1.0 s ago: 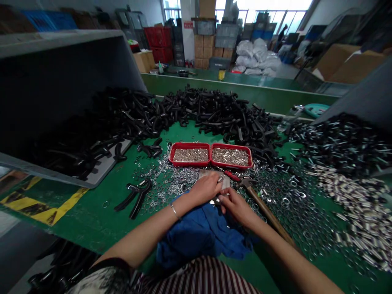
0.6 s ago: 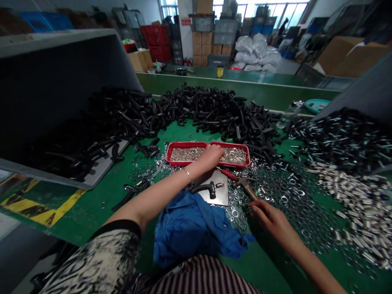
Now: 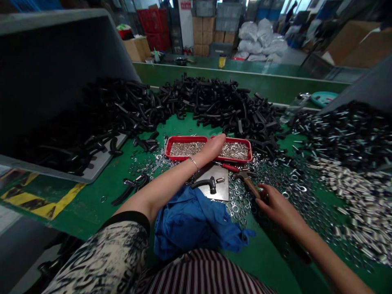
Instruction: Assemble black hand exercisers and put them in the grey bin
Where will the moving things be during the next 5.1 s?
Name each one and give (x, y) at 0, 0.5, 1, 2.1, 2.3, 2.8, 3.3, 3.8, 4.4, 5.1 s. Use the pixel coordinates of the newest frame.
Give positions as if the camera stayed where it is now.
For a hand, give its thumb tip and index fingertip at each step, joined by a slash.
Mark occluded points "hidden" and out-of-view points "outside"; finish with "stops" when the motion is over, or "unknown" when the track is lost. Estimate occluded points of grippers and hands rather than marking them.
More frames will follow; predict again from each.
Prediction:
wooden-handled hammer: (269, 209) (268, 211) (255, 207) (261, 204) stops
black hand exerciser (main handle): (206, 183) (211, 184) (211, 187) (232, 200) (227, 199) (232, 206) (232, 225) (230, 193) (229, 193) (223, 206)
black curved exerciser handle: hidden hidden hidden hidden hidden hidden (187, 186) (214, 173) (219, 174) (218, 200)
small metal spring: (220, 180) (221, 180) (220, 182) (243, 194) (241, 190) (242, 199) (241, 207) (234, 172) (229, 172) hidden
left hand: (221, 144)/(224, 143) (212, 175)/(210, 176) (217, 183)/(213, 177) (229, 190)/(228, 171) (253, 155)/(254, 145) (273, 146)/(274, 145) (192, 189)/(192, 188) (216, 168)/(218, 174) (221, 170)/(224, 180) (227, 203)/(217, 189)
right hand: (256, 199)/(256, 189) (255, 197)/(257, 202) (248, 205)/(247, 204) (238, 193)/(236, 188) (241, 192)/(238, 188) (242, 198)/(234, 193) (242, 201)/(234, 208) (230, 175)/(233, 181) (228, 173)/(231, 179) (221, 188)/(219, 192)

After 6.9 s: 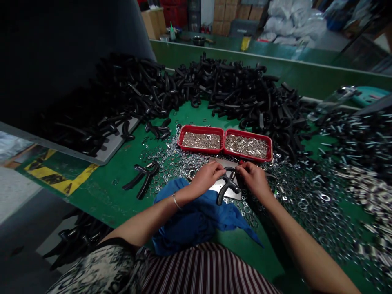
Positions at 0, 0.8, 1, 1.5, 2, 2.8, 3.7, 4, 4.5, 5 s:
wooden-handled hammer: hidden (282, 218) (286, 209) (286, 206) (294, 224) hidden hidden (276, 207) stops
red-handled screwdriver: (251, 169) (251, 169) (251, 169) (251, 169) (251, 169) (253, 165) (259, 162) (253, 164) (248, 167) (241, 166)
black curved exerciser handle: (223, 173) (227, 178) (226, 173) (227, 175) (228, 180) (233, 186) (234, 189) (233, 188) stops
left hand: (226, 170)/(223, 173) (232, 179)/(229, 179) (231, 191)/(231, 177) (228, 190)/(224, 168) (229, 180)/(224, 160) (226, 160)/(234, 152) (240, 167)/(238, 166) (237, 168)/(236, 168) (223, 187)/(221, 175) (225, 190)/(220, 173)
right hand: (238, 167)/(240, 171) (270, 198)/(275, 200) (271, 194)/(274, 188) (262, 191)/(254, 183) (282, 193)/(277, 192) (255, 169)/(254, 163) (252, 167)/(245, 165) (244, 172)/(242, 167) (243, 170)/(243, 169) (236, 169)/(237, 169)

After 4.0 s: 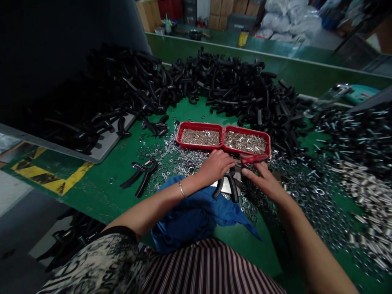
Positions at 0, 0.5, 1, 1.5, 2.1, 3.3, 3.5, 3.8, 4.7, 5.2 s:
red-handled screwdriver: (253, 160) (248, 163) (242, 162) (243, 153) (235, 170) (233, 166) (230, 160) (245, 158) (227, 160) (247, 162)
black hand exerciser (main handle): (227, 181) (225, 180) (224, 179) (225, 178) (223, 178) (220, 179) (220, 180) (221, 180) stops
left hand: (237, 165)/(236, 165) (223, 184)/(221, 172) (225, 186)/(220, 170) (225, 186)/(220, 170) (225, 186)/(220, 170) (222, 185)/(220, 171) stops
right hand: (244, 168)/(241, 163) (243, 166)/(243, 165) (236, 165)/(237, 166) (239, 155)/(236, 156) (230, 172)/(232, 170) (226, 170)/(229, 168) (223, 165)/(226, 167) (238, 164)/(235, 164) (223, 167)/(224, 164) (243, 164)/(240, 164)

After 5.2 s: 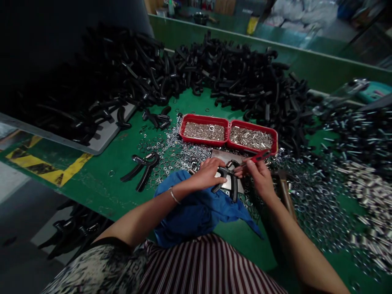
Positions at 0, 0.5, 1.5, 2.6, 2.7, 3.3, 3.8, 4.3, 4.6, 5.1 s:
wooden-handled hammer: (288, 201) (288, 201) (288, 201) (288, 201) (288, 201) (288, 201) (288, 201) (288, 201) (305, 211) (294, 210)
red-handled screwdriver: (255, 158) (253, 160) (254, 168) hidden hidden (257, 172) stops
left hand: (226, 179)/(226, 167) (226, 179)/(226, 168) (201, 130)/(202, 130) (228, 167)/(226, 166) (230, 169)/(227, 169) (232, 171)/(228, 171) (221, 155)/(222, 155) (200, 133)/(201, 133) (201, 131)/(202, 132) (210, 127)/(210, 125)
right hand: (251, 160)/(247, 160) (245, 164)/(244, 165) (246, 151)/(246, 147) (223, 134)/(223, 134) (235, 148)/(236, 148) (249, 182)/(249, 183) (234, 173)/(232, 174) (271, 188)/(273, 181) (289, 199)/(294, 198) (263, 194)/(262, 194)

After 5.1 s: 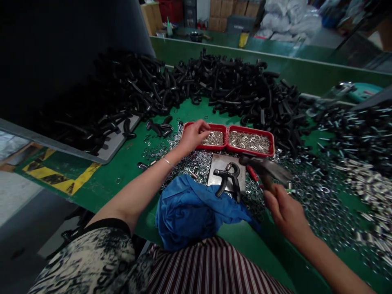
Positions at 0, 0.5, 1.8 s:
wooden-handled hammer: (277, 198) (266, 200) (266, 209)
left hand: (207, 134)/(208, 133) (218, 157)/(217, 157) (231, 163)/(230, 164)
right hand: (260, 194)/(260, 194) (255, 188)/(258, 198) (259, 198)/(252, 199)

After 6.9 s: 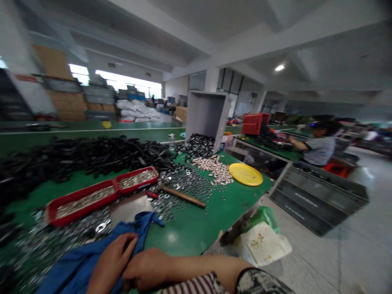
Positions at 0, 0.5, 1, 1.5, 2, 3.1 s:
blue cloth: (95, 257) (85, 272) (84, 278) (106, 265) (111, 266) (111, 266)
small metal spring: hidden hidden hidden hidden (174, 176) (143, 201)
left hand: (139, 239)/(139, 238) (129, 243)/(128, 246) (130, 246)/(122, 262) (108, 235)/(109, 243) (69, 244)/(72, 239) (109, 219)/(105, 221)
right hand: (134, 281)/(128, 287) (175, 223)/(165, 223) (184, 183)/(181, 184) (178, 185)/(180, 185) (171, 175)/(173, 176) (144, 193)/(146, 197)

